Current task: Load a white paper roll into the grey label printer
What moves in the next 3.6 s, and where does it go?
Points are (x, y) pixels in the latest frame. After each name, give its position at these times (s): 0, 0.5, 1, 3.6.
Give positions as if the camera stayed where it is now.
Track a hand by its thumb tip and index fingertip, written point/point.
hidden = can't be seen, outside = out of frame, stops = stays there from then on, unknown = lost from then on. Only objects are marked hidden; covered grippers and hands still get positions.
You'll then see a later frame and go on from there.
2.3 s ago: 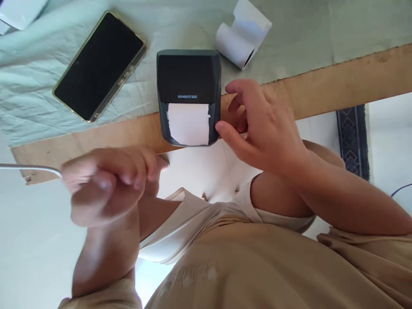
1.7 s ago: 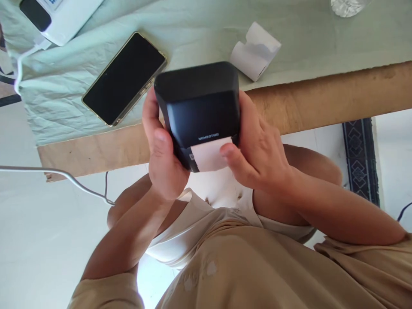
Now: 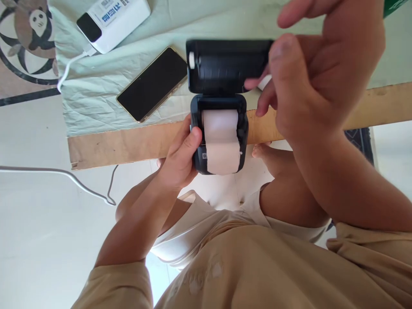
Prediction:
grey label printer: (219, 124) (227, 129) (215, 124) (211, 104)
white paper roll with narrow core: (221, 133) (227, 140) (354, 54) hidden
left hand: (194, 121)/(214, 109) (209, 130)/(219, 112) (188, 119)/(211, 114) (192, 96)/(206, 92)
right hand: (273, 50)/(271, 57) (232, 141)/(230, 129) (335, 57)/(328, 55) unknown

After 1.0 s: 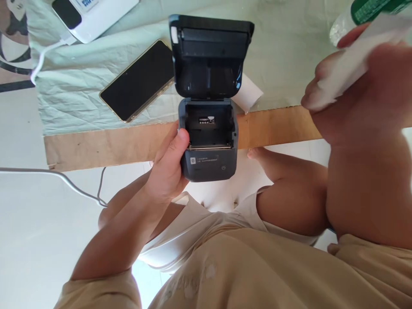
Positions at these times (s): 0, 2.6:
grey label printer: (208, 129) (203, 107)
left hand: (177, 123)/(203, 118) (182, 98)/(199, 93)

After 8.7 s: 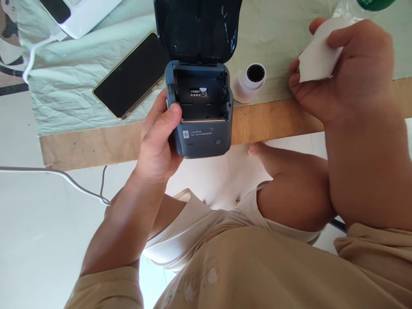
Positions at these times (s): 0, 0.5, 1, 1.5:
grey label printer: hidden (200, 102) (218, 126) (216, 124)
white paper roll with narrow core: (322, 52) (292, 77) (247, 117) (227, 118)

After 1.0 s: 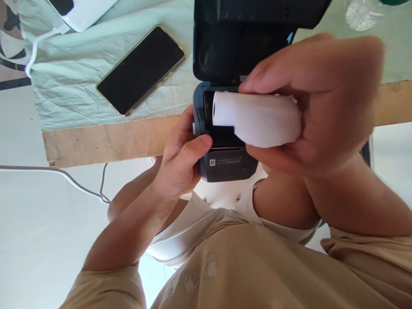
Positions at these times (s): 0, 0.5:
white paper roll with narrow core: (256, 116) (238, 117)
right hand: (244, 126)/(240, 106) (246, 115)/(242, 113)

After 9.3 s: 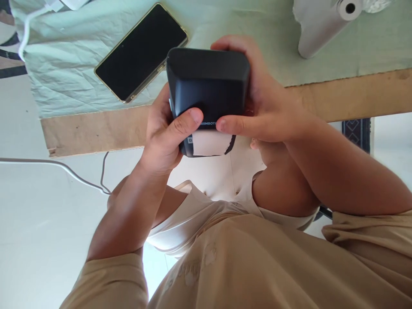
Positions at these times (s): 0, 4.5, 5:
grey label printer: (208, 99) (206, 90) (206, 88)
white paper roll with narrow core: (325, 24) hidden (293, 66)
white paper roll with wide black core: (211, 142) (264, 68) (264, 68)
left hand: (188, 111)/(203, 88) (160, 71)/(206, 69) (160, 66)/(210, 72)

